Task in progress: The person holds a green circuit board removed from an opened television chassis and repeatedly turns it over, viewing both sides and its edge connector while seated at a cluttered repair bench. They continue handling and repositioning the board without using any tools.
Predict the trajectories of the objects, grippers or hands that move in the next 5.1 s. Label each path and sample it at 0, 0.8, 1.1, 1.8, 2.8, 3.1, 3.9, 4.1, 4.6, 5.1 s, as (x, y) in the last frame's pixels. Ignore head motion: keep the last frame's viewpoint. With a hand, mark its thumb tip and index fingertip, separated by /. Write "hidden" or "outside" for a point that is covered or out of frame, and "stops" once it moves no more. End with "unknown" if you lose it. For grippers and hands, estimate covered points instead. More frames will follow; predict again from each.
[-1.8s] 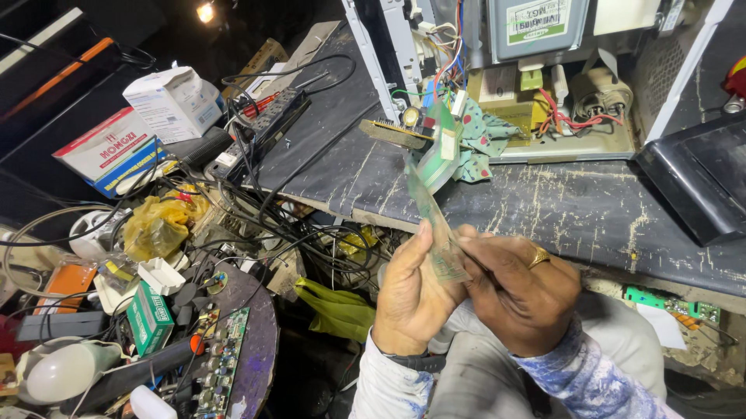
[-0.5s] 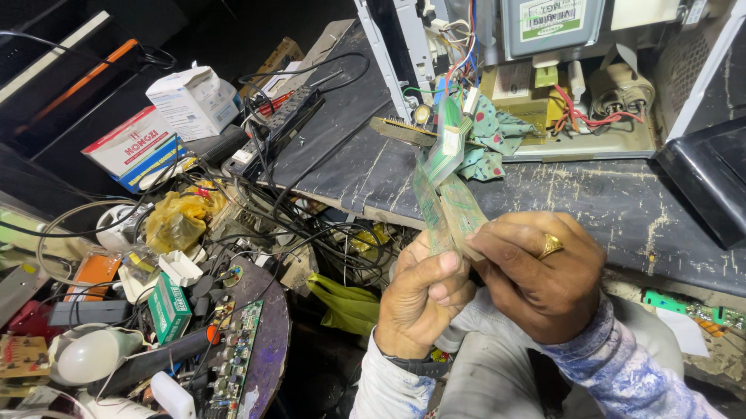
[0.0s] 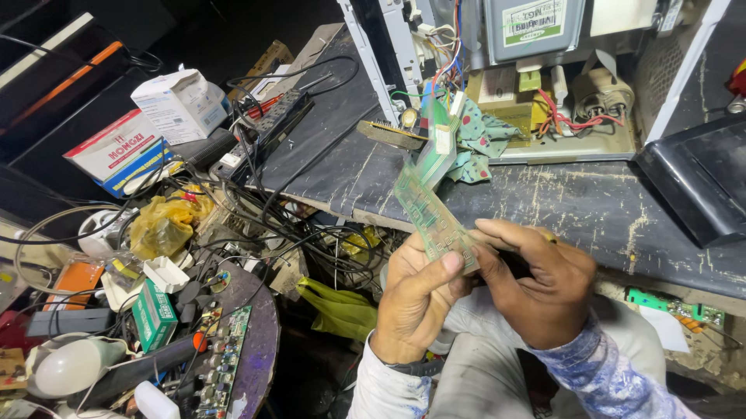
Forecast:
left hand: (453, 255)/(458, 230) (464, 238)/(454, 225) (464, 233)/(452, 223) (455, 235)/(452, 227) stops
right hand: (478, 246)/(490, 220) (493, 267)/(478, 226) (495, 262)/(477, 224) (495, 243)/(478, 244) (499, 236)/(487, 227) (503, 234)/(490, 231) stops

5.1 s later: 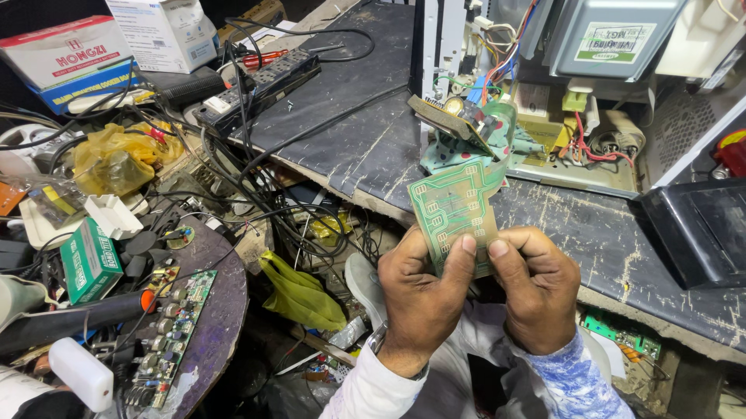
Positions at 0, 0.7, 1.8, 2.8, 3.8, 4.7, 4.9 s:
green flexible circuit board: (453, 215) (468, 211) (468, 212) (479, 210) (479, 211) (490, 213) (488, 209)
left hand: (469, 238)/(470, 232) (494, 240)/(453, 215) (488, 230)/(442, 184) (491, 212)/(445, 151) (482, 217)/(440, 159) (457, 198)/(450, 168) (463, 197)/(461, 168)
right hand: (500, 246)/(490, 243) (509, 240)/(506, 241) (529, 234)/(514, 218) (502, 217)/(497, 215) (507, 215)/(507, 212) (520, 210)/(519, 200) (529, 201)/(568, 166)

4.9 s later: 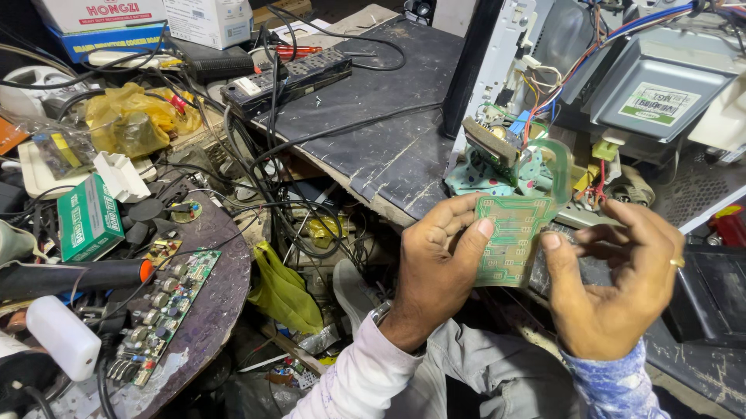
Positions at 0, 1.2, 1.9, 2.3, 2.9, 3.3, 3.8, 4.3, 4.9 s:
green flexible circuit board: (509, 240) (516, 248) (524, 258) (531, 262) (536, 268) (536, 268) (535, 268) (530, 243) (526, 248)
left hand: (489, 224)/(489, 196) (489, 213)/(502, 221) (520, 225)/(520, 222) (533, 227)/(534, 224) (498, 227)/(520, 223) (496, 227)/(518, 223) (512, 241)/(523, 226) (493, 219)/(500, 207) (494, 220)/(493, 205)
right hand: (550, 239)/(593, 213) (548, 234)/(555, 219) (550, 231)/(554, 212) (554, 230)/(559, 214) (538, 230)/(544, 213) (531, 228)/(540, 213) (533, 226)/(543, 214) (605, 218)/(668, 188) (519, 259)/(518, 235)

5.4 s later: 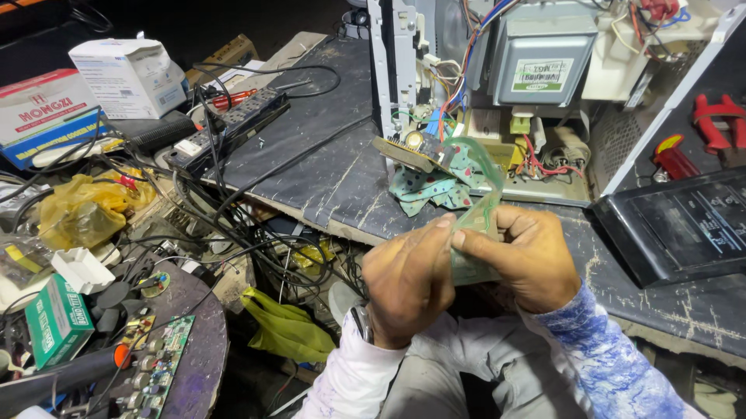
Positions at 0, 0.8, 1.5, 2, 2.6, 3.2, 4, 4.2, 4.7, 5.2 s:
green flexible circuit board: (474, 235) (457, 237) (470, 239) (463, 232) (478, 231) (467, 229) (470, 221) (464, 220) (465, 219) (472, 220)
left hand: (441, 238)/(442, 223) (422, 211)/(417, 199) (434, 213)/(429, 202) (426, 204)/(425, 193) (437, 201)/(434, 190) (427, 204)/(424, 193) (471, 273)/(437, 227) (472, 269)/(474, 248) (459, 267)/(439, 213) (470, 271)/(471, 237)
right hand: (463, 237)/(452, 227) (490, 269)/(468, 240) (494, 243)/(491, 250) (490, 244)/(477, 240) (478, 266)/(501, 229) (506, 268)/(548, 249) (507, 264)/(553, 254) (506, 262)/(535, 238) (499, 266)/(492, 265) (499, 269)/(506, 275)

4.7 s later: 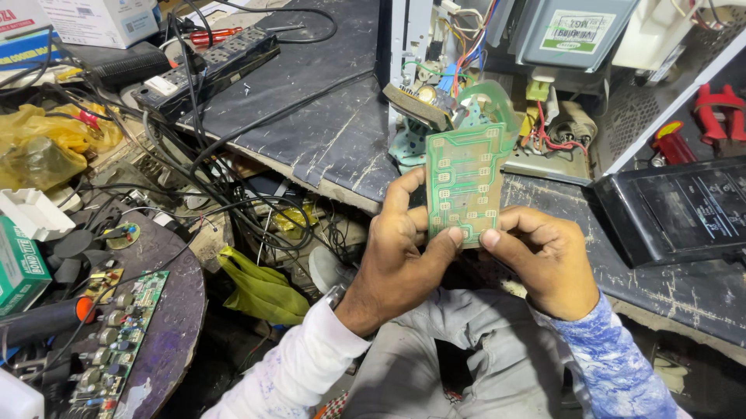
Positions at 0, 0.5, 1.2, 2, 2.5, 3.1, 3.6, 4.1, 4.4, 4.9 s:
green flexible circuit board: (464, 186) (470, 188) (485, 204) (480, 207) (482, 210) (475, 210) (505, 198) (495, 206) (491, 205) (485, 210)
left hand: (455, 234)/(440, 177) (465, 240)/(469, 205) (463, 244)/(478, 195) (469, 235)/(461, 182) (468, 250)/(464, 199) (452, 242)/(442, 196) (466, 241)/(455, 190) (452, 236)/(437, 188) (453, 235)/(444, 195) (456, 238)/(432, 204)
right hand: (491, 237)/(483, 236) (490, 241)/(496, 246) (510, 237)/(508, 240) (511, 244)/(505, 243) (516, 237)/(512, 238) (482, 264)/(492, 208) (505, 245)/(532, 210) (493, 251)/(515, 214) (491, 248)/(519, 221) (506, 225)/(502, 223)

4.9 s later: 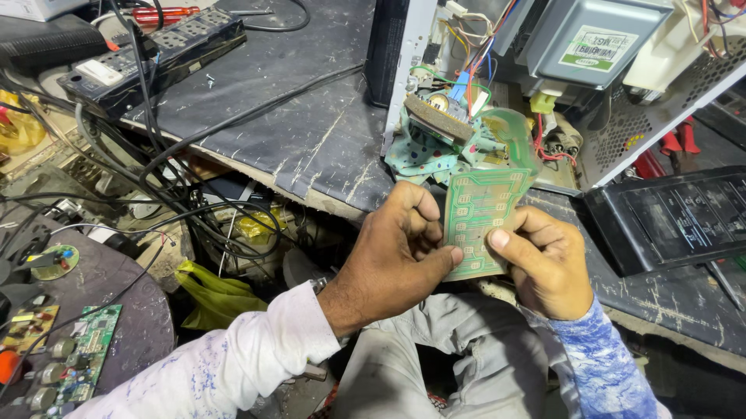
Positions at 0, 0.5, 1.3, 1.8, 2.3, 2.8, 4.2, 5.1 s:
green flexible circuit board: (483, 222) (475, 226) (469, 224) (459, 221) (461, 222) (471, 213) (464, 207) (470, 205)
left hand: (458, 253)/(433, 217) (458, 242)/(449, 247) (456, 241)/(444, 243) (457, 240)/(459, 229) (459, 246)/(457, 235) (454, 239)/(453, 231) (445, 221)/(451, 219) (451, 223)/(456, 219)
right hand: (500, 236)/(494, 234) (495, 240)/(491, 238) (492, 234)/(482, 224) (498, 229)/(484, 214) (492, 221)/(483, 213) (505, 223)/(489, 204) (505, 252)/(491, 244) (481, 250)/(511, 225)

